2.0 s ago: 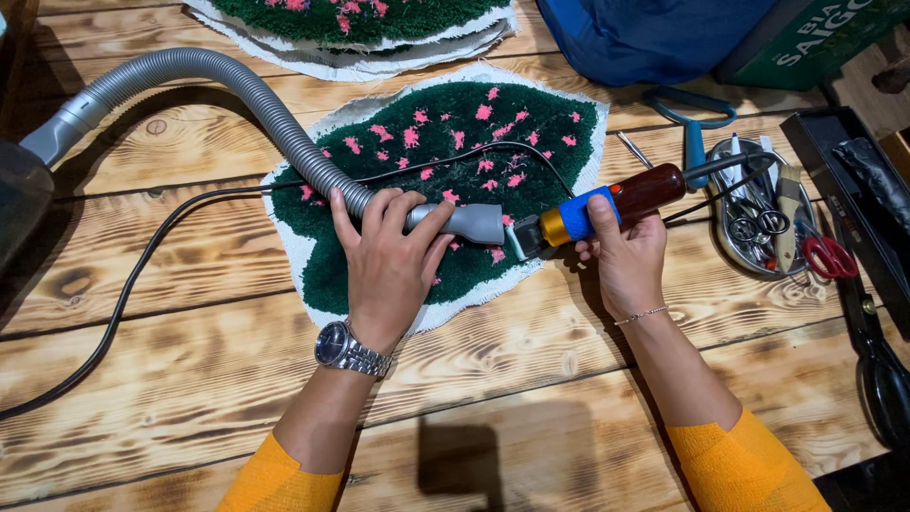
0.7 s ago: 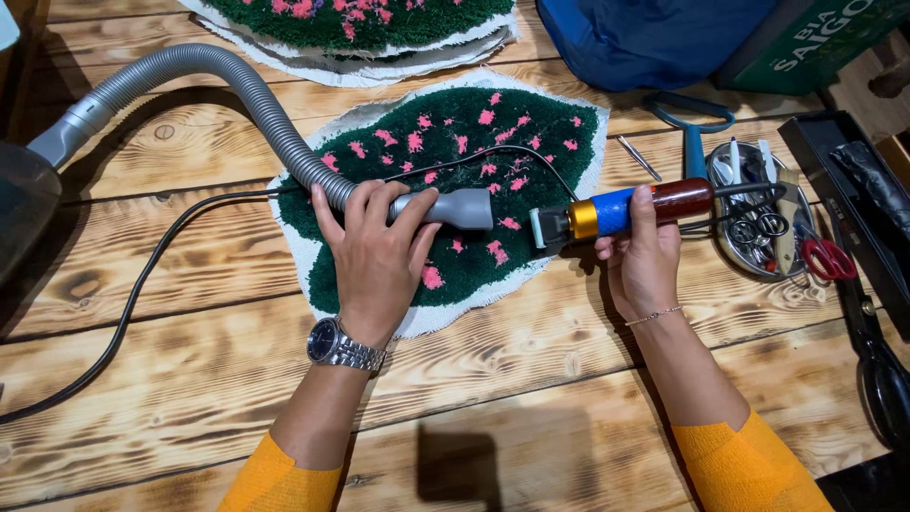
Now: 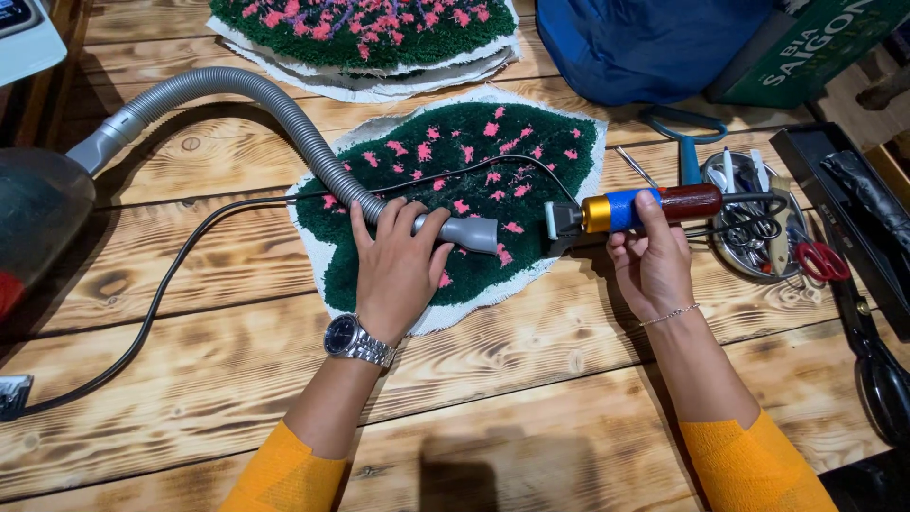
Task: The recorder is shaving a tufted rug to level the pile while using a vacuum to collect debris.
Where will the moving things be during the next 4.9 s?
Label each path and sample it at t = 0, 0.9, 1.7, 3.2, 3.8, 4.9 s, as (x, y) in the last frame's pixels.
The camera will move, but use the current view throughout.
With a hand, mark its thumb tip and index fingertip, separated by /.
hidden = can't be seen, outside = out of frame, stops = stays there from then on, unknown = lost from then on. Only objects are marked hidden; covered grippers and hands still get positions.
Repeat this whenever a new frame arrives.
electric clipper with blue tape: (636, 209) (640, 214) (581, 251) (612, 259) (620, 273) (605, 231)
grey ribbed vacuum hose with nozzle: (287, 117) (318, 117) (318, 117) (299, 68) (307, 44) (268, 134)
green tufted rug with pink flowers: (446, 202) (452, 225) (400, 235) stops
left hand: (451, 249)/(444, 212) (448, 335)/(446, 335) (401, 296)/(366, 290) (400, 213)/(369, 215) (425, 163)/(414, 160) (410, 242)/(400, 234)
right hand: (646, 195)/(635, 205) (642, 205)/(643, 211) (587, 247)/(578, 237) (632, 247)/(599, 245) (633, 239)/(609, 243) (609, 215)/(599, 225)

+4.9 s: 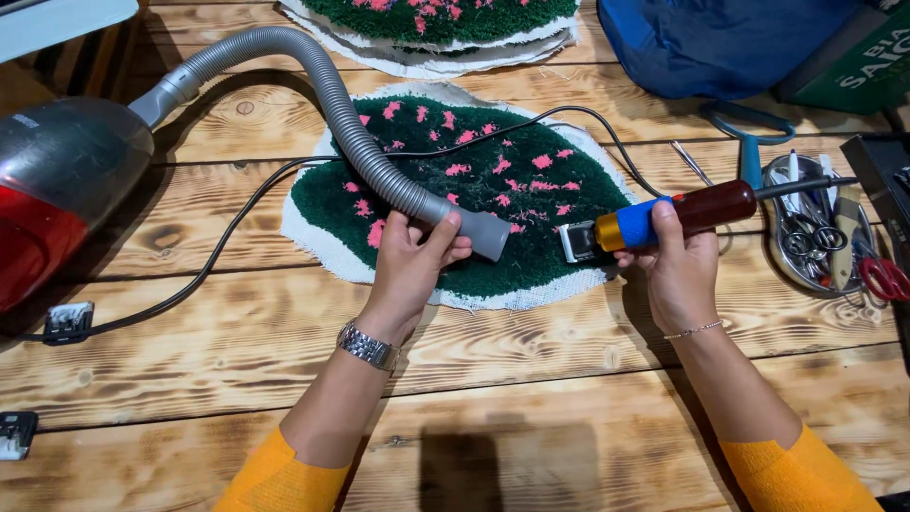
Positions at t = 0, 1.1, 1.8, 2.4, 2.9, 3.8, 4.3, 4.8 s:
electric clipper with blue tape: (658, 220) (670, 221) (691, 225) (703, 220) (682, 220) (671, 219) (673, 216) (679, 214)
grey ribbed vacuum hose with nozzle: (330, 94) (332, 96) (355, 95) (368, 95) (369, 97) (367, 98) (364, 98) (360, 97)
left hand: (454, 217)/(444, 208) (471, 219)/(458, 206) (501, 215)/(484, 204) (519, 219)/(501, 206) (516, 219)/(499, 208) (512, 219)/(495, 206) (507, 218)/(488, 204) (504, 218)/(486, 204)
right hand: (665, 204)/(652, 214) (677, 205)/(671, 209) (689, 212)/(698, 206) (711, 207)/(712, 206) (686, 208)/(679, 211) (673, 207)/(662, 214) (671, 205)/(670, 207) (681, 197)/(674, 206)

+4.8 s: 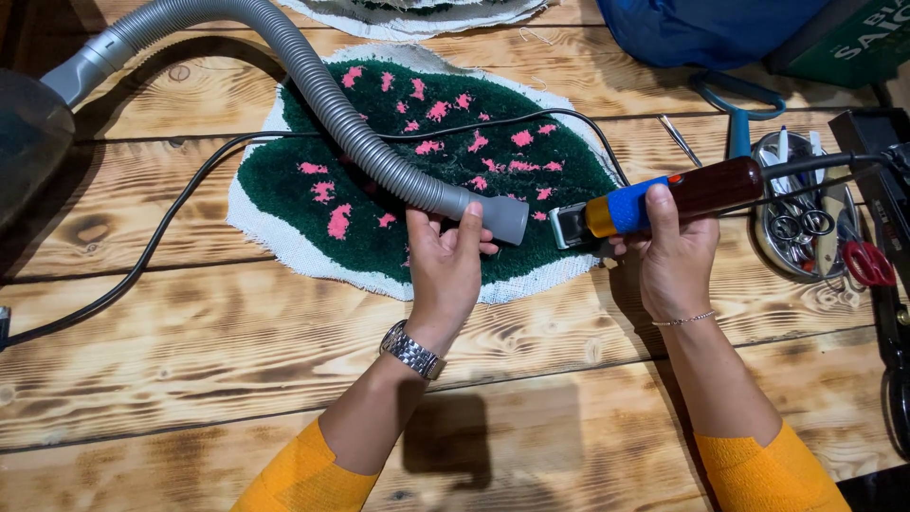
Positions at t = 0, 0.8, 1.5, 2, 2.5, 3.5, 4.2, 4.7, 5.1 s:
electric clipper with blue tape: (657, 203) (661, 205) (639, 214) (675, 219) (677, 219) (682, 221) (672, 224) (659, 230) (648, 235)
right hand: (660, 186)/(652, 195) (665, 193)/(661, 194) (646, 203)/(644, 191) (656, 216)/(687, 190) (663, 216)/(688, 188) (668, 222)/(693, 191) (657, 229)/(679, 198) (643, 229)/(667, 203) (631, 237)/(652, 209)

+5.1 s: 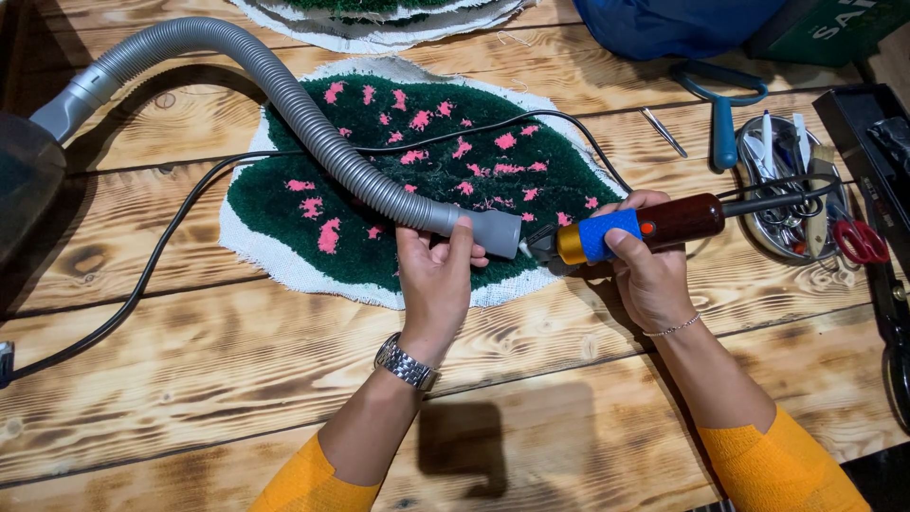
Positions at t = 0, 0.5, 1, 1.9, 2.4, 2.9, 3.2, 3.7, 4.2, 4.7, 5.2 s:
electric clipper with blue tape: (627, 232) (638, 227) (631, 231) (644, 228) (647, 227) (647, 226) (654, 225) (633, 230) (631, 230) (611, 235) (631, 230)
left hand: (466, 223)/(447, 210) (466, 222)/(447, 210) (467, 222)/(448, 211) (466, 223)/(448, 212) (465, 224)/(447, 213) (465, 225)/(447, 213) (450, 215)/(434, 207) (444, 213)/(427, 202) stops
right hand: (610, 235)/(630, 206) (622, 226)/(647, 200) (614, 230)/(637, 204) (634, 221)/(653, 201) (636, 220)/(656, 201) (637, 214)/(658, 201) (648, 211)/(664, 203) (623, 219)/(643, 205) (621, 217)/(641, 206) (601, 225)/(615, 211) (621, 221)/(640, 205)

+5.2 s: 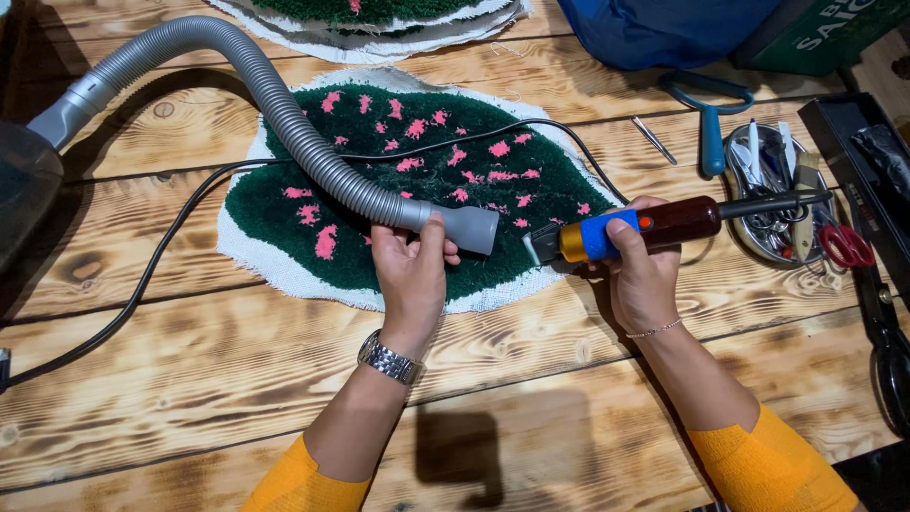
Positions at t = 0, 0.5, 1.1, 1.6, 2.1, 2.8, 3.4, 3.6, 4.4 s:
electric clipper with blue tape: (624, 232) (630, 232) (609, 240) (589, 251) (604, 242) (578, 255) (612, 238) (616, 231) (633, 214)
left hand: (437, 217)/(419, 209) (436, 216)/(420, 210) (435, 216)/(420, 208) (434, 217)/(419, 211) (436, 217)/(420, 210) (435, 216)/(420, 209) (426, 210)/(412, 204) (432, 208)/(414, 199) (440, 195)/(418, 182)
right hand: (614, 223)/(633, 207) (620, 229)/(638, 207) (595, 241)/(614, 215) (578, 253)/(594, 222) (593, 238)/(610, 219) (565, 253)/(584, 226) (617, 224)/(623, 214) (627, 214)/(623, 208) (643, 204)/(629, 205)

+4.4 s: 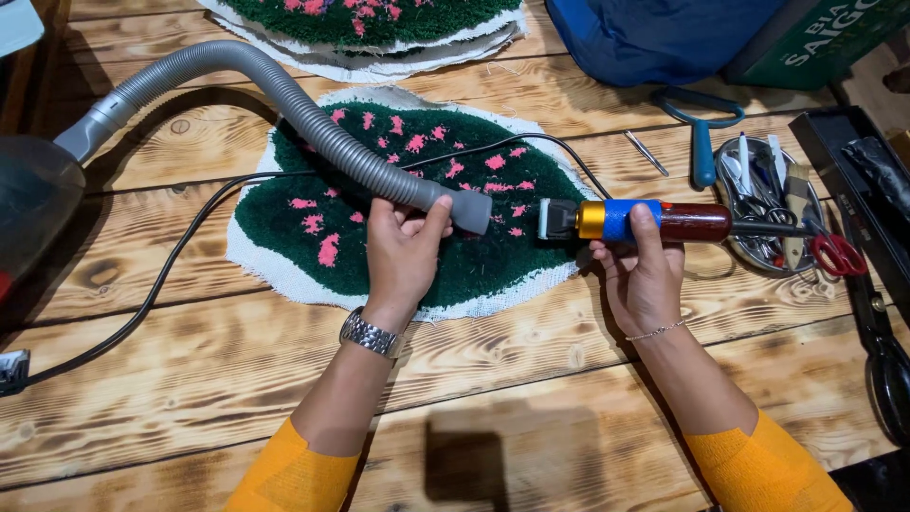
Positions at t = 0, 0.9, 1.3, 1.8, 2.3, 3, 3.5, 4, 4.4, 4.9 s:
electric clipper with blue tape: (636, 220) (596, 230) (598, 228) (587, 224) (616, 250) (596, 271) (608, 267) (585, 251) (605, 245) (599, 232)
grey ribbed vacuum hose with nozzle: (289, 98) (262, 118) (254, 120) stops
left hand: (445, 199)/(424, 187) (411, 233)/(394, 222) (403, 236)/(381, 224) (402, 235)/(379, 221) (415, 239)/(393, 226) stops
right hand: (645, 210)/(632, 211) (575, 224)/(580, 227) (576, 219)/(583, 227) (564, 216)/(573, 222) (598, 259)/(621, 230) (573, 277)/(609, 247) (587, 270)/(624, 243) (563, 257)/(599, 228) (583, 250)/(617, 224) (578, 238)/(608, 207)

